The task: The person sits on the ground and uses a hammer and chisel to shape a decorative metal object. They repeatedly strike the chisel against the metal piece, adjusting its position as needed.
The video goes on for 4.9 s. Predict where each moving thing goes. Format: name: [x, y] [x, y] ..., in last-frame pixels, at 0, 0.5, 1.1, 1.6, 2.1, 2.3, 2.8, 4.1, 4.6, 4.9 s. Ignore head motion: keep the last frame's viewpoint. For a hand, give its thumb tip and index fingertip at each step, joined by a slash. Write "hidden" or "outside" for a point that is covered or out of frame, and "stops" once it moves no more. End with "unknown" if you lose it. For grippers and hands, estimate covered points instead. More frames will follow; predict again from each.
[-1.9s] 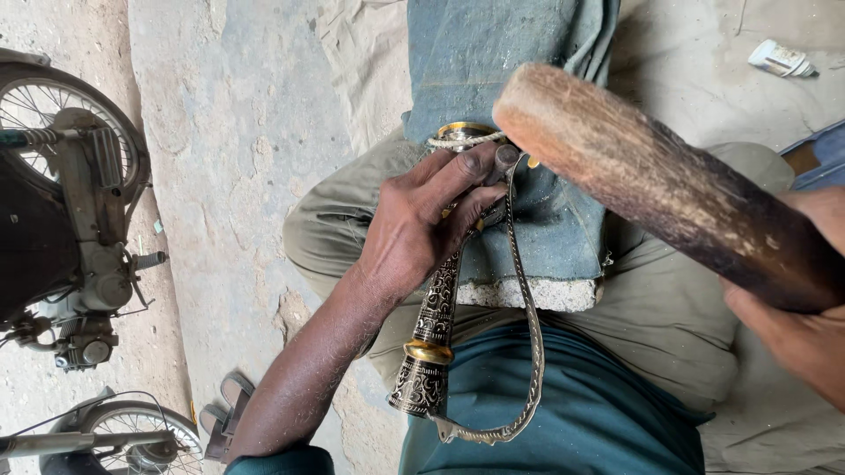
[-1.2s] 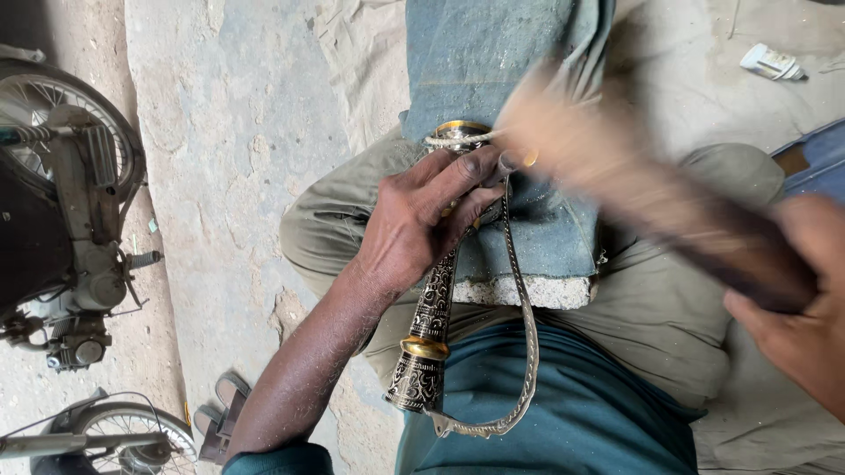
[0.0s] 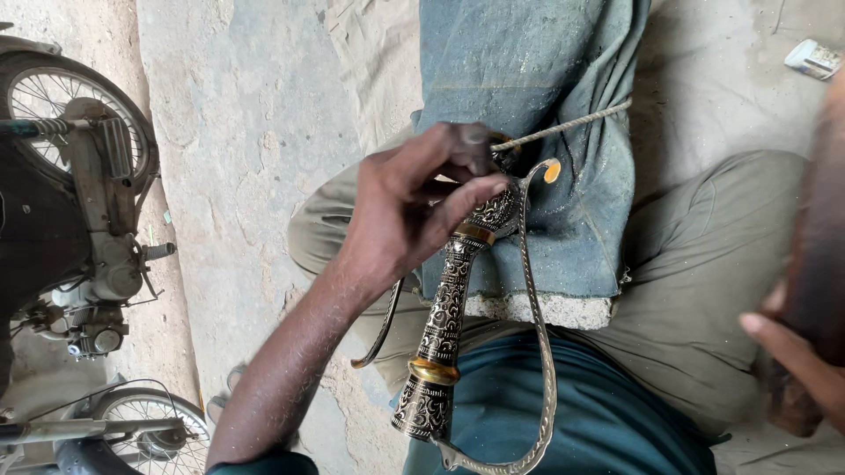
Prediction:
wooden mallet stick: [816, 270] [743, 118] [704, 185] [742, 91] [765, 100] [748, 108] hidden hidden [768, 212] [807, 294]
small metal chisel: [475, 156] [524, 151] [521, 166] [518, 152] [526, 159] [529, 159] [512, 145] [546, 169] [562, 172] [569, 179]
left hand: [498, 189]/[476, 170] [529, 189]/[534, 138] [525, 197]/[526, 153] [525, 191]/[518, 145] [527, 200]/[526, 152] [530, 201]/[534, 151] [522, 191]/[499, 164] [538, 204]/[557, 162] [546, 200]/[601, 152] [551, 203]/[600, 157]
right hand: [729, 324]/[754, 306] [747, 288]/[770, 270] [753, 260]/[776, 242] [758, 256]/[784, 242] [772, 261]/[799, 249] [770, 265]/[797, 254] [769, 271]/[795, 265] [769, 287]/[796, 287] [716, 321]/[749, 310] [717, 309]/[758, 315]

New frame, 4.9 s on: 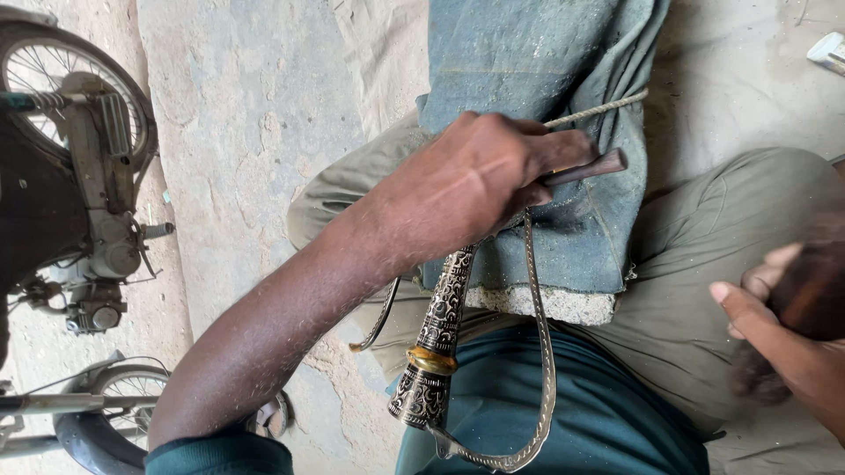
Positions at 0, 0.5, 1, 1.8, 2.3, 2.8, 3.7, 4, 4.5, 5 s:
wooden mallet stick: [808, 297] [821, 313] [753, 248] [720, 268] [745, 285] [701, 290] [700, 259] [625, 251] [597, 273] outside
small metal chisel: [574, 172] [529, 181] [537, 191] [541, 203] [553, 218] [554, 221] [451, 211] [457, 207] [469, 199] [483, 189]
left hand: [554, 196]/[608, 149] [524, 219]/[526, 180] [526, 225]/[538, 171] [527, 227]/[552, 178] [528, 233]/[559, 189] [534, 238]/[562, 200] [485, 223]/[458, 203] [491, 229]/[467, 192] [482, 227]/[470, 195] [507, 218]/[494, 187]
right hand: [716, 308]/[757, 316] [737, 314]/[773, 282] [741, 347]/[790, 304] [738, 369]/[777, 338] [714, 371]/[768, 351] [686, 373]/[759, 371] [828, 293]/[828, 279] [813, 306]/[793, 247] [796, 316]/[774, 236] [795, 236]/[827, 252]

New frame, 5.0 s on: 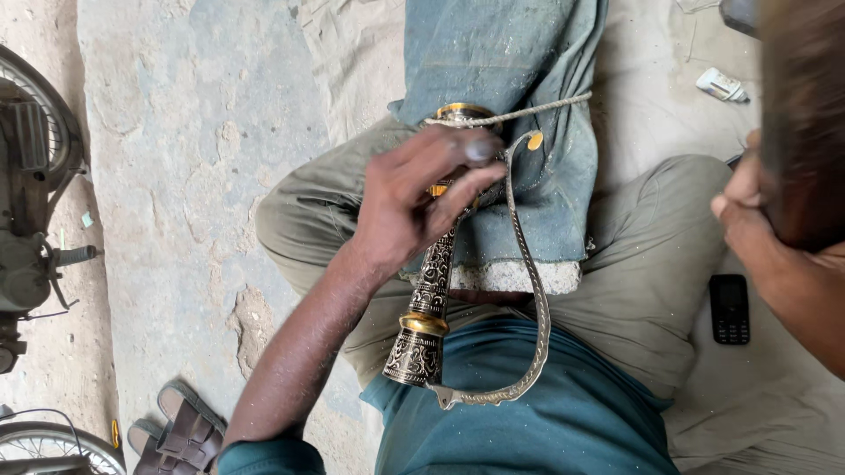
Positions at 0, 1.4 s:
wooden mallet stick: [805, 119] [669, 259]
small metal chisel: [473, 154] [393, 86]
left hand: [493, 181]/[483, 151] [421, 98]/[404, 91]
right hand: [709, 203]/[732, 212] [634, 282]/[644, 262]

